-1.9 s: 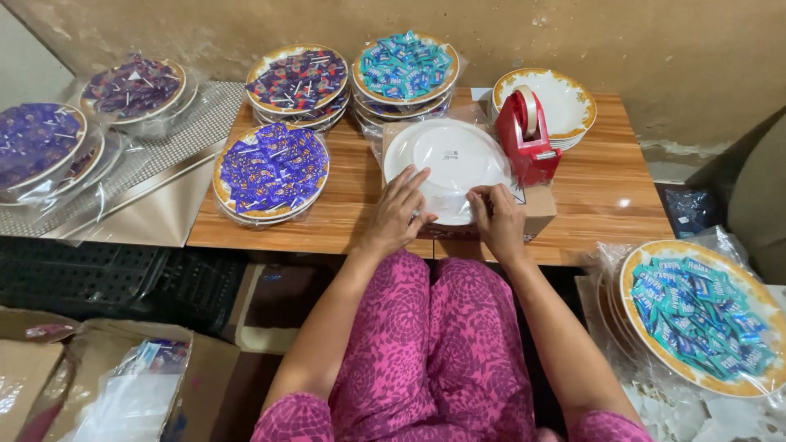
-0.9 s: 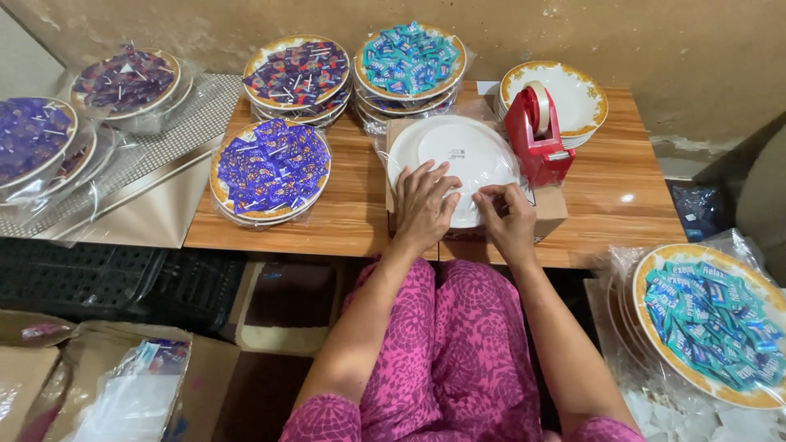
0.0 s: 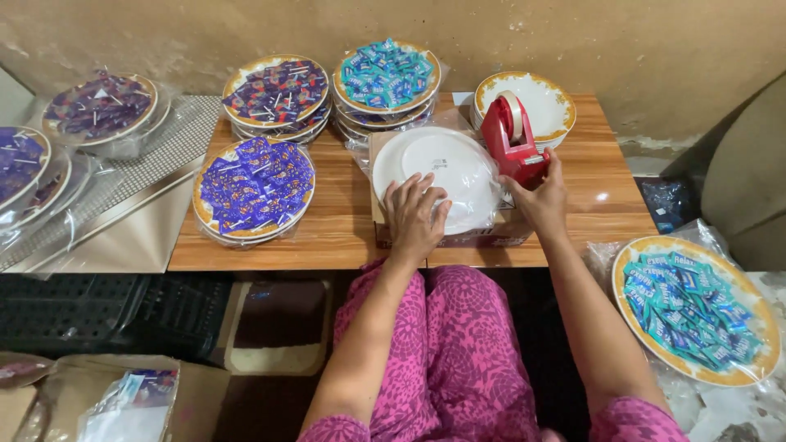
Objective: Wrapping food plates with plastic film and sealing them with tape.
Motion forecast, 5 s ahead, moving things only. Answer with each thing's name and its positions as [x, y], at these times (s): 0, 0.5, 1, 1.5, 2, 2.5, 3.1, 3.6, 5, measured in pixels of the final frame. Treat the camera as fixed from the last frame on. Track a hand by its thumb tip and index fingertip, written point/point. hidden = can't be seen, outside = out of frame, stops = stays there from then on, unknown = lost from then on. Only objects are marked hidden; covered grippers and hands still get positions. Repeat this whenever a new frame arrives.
right hand: [497, 177]/[550, 146] [536, 146]/[544, 140] [544, 149]/[543, 150] [538, 148]/[539, 150] [544, 151]/[547, 159] [543, 161]/[547, 167] [540, 163]/[541, 169] [541, 166]/[541, 171] [455, 203]/[455, 200]

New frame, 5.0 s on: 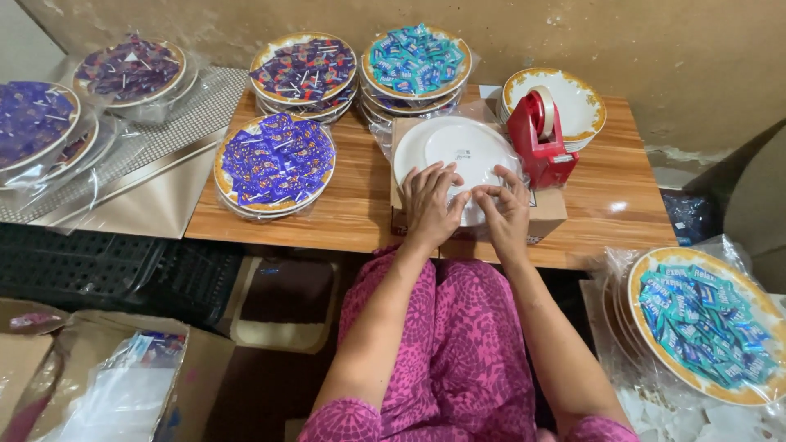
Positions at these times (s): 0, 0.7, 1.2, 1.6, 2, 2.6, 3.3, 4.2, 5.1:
white plate wrapped in clear plastic: [457, 169] [458, 171] [458, 171] [456, 170] [459, 170] [449, 189] [449, 199] [445, 195] [454, 190]
left hand: [472, 193]/[460, 185] [472, 194]/[460, 186] [472, 194]/[460, 187] [472, 194]/[459, 187] [456, 183]/[436, 162] [426, 193]/[418, 170] [421, 189]/[419, 166] [416, 186]/[391, 162] [427, 177]/[419, 146]
right hand: [476, 194]/[476, 191] [482, 197]/[485, 180] [485, 205]/[473, 186] [488, 203]/[483, 175] [528, 193]/[523, 175] [542, 191]/[535, 187] [465, 206]/[473, 197] [446, 191]/[443, 187] [521, 199]/[521, 202]

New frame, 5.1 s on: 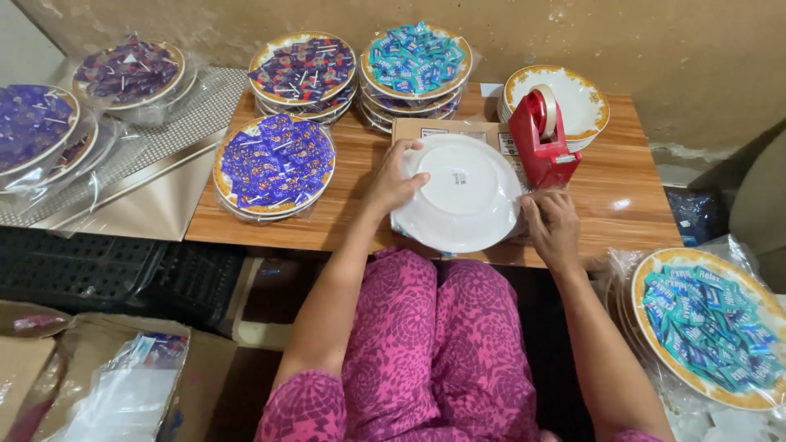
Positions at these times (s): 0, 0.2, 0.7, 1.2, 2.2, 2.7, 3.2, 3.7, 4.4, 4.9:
white plate wrapped in clear plastic: [456, 192] [457, 180] [458, 179] [456, 163] [451, 152] stops
left hand: [429, 178]/[420, 147] [435, 158]/[424, 129] [444, 175]/[437, 154] [437, 140]/[440, 132] [436, 171]/[443, 151] [458, 211]/[455, 211] [455, 198]/[462, 197] [457, 202]/[454, 201] [451, 184]/[443, 192] [457, 190]/[450, 172]
right hand: [524, 200]/[524, 203] [524, 203]/[524, 209] [530, 209]/[518, 200] [535, 208]/[522, 198] [485, 222]/[482, 199] [476, 209]/[473, 206] [475, 201]/[478, 196] [470, 206]/[470, 198] [472, 190]/[484, 198] [467, 191]/[481, 194]

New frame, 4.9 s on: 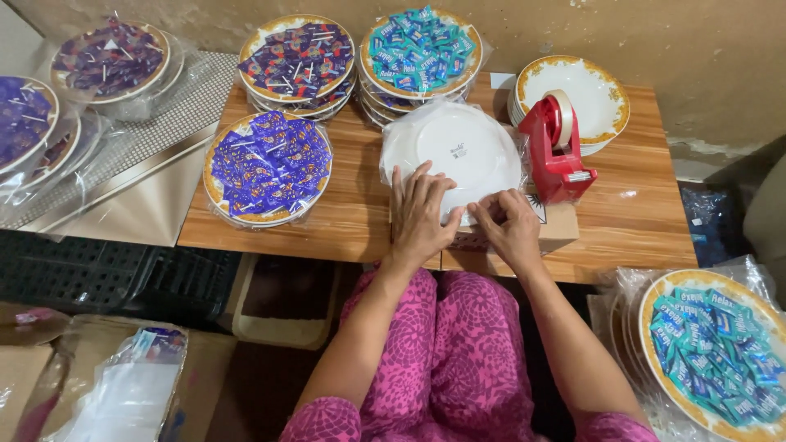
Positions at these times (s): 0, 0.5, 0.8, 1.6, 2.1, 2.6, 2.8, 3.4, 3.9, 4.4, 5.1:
right hand: [471, 207]/[486, 210] [483, 206]/[490, 203] [597, 164]/[602, 163] [546, 190]/[587, 170] [578, 164]/[582, 163] [571, 171]/[576, 169] [573, 167]/[577, 169] [578, 176]/[582, 179] [575, 186]/[580, 188] [572, 182]/[572, 188] [501, 219]/[499, 215]

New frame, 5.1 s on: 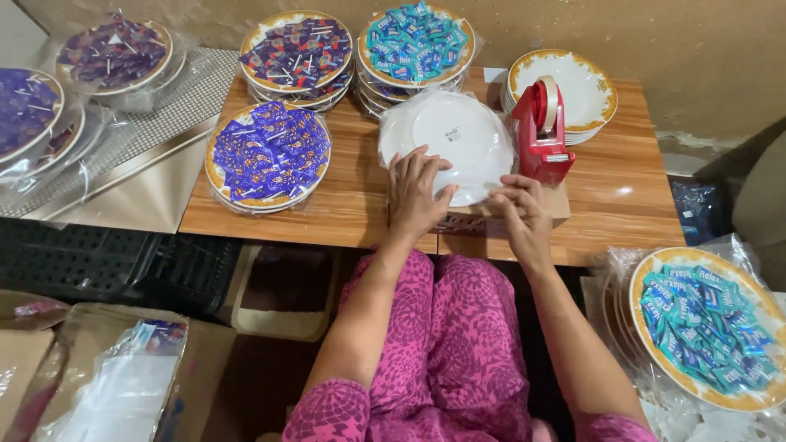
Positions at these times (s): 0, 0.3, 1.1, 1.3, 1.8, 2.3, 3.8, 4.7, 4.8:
white plate wrapped in clear plastic: [447, 147] [448, 147] [447, 147] [448, 145] [448, 150] [447, 164] [450, 148] stops
left hand: [455, 189]/[449, 169] [456, 188]/[449, 169] [457, 188]/[449, 168] [456, 188]/[450, 168] [454, 165]/[441, 145] [438, 183]/[419, 148] [438, 140]/[445, 131] [452, 210]/[449, 209] [452, 205]/[450, 203]
right hand: [495, 196]/[493, 192] [470, 190]/[468, 184] [468, 186]/[477, 173] [463, 180]/[477, 172] [486, 172]/[487, 174] [527, 182]/[526, 182] [534, 194]/[539, 198] [472, 210]/[472, 206] [471, 206]/[474, 205]

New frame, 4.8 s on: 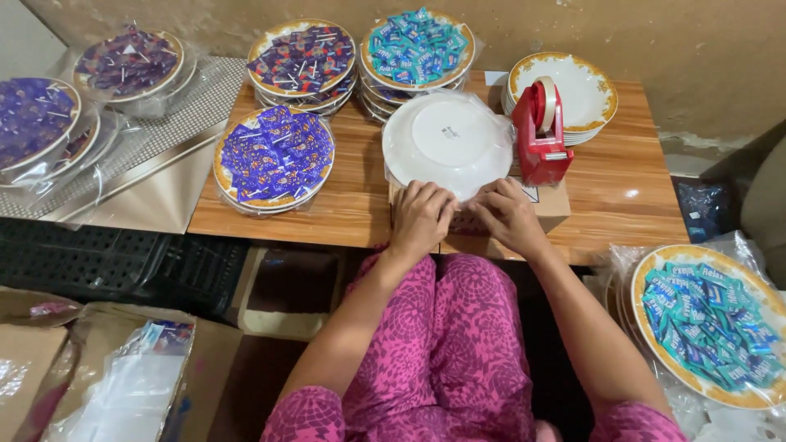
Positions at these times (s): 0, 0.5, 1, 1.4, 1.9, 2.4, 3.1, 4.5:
left hand: [453, 205]/[450, 203] [454, 197]/[460, 193] [455, 196]/[451, 193] [449, 187]/[443, 192] [446, 185]/[437, 188] [449, 187]/[444, 179] [451, 187]/[445, 191] [455, 183]/[449, 163]
right hand: [471, 206]/[474, 205] [475, 198]/[477, 187] [471, 200]/[470, 191] [469, 190]/[475, 187] [466, 188]/[479, 186] [472, 188]/[481, 184] [468, 189]/[477, 186] [557, 146]/[565, 144]

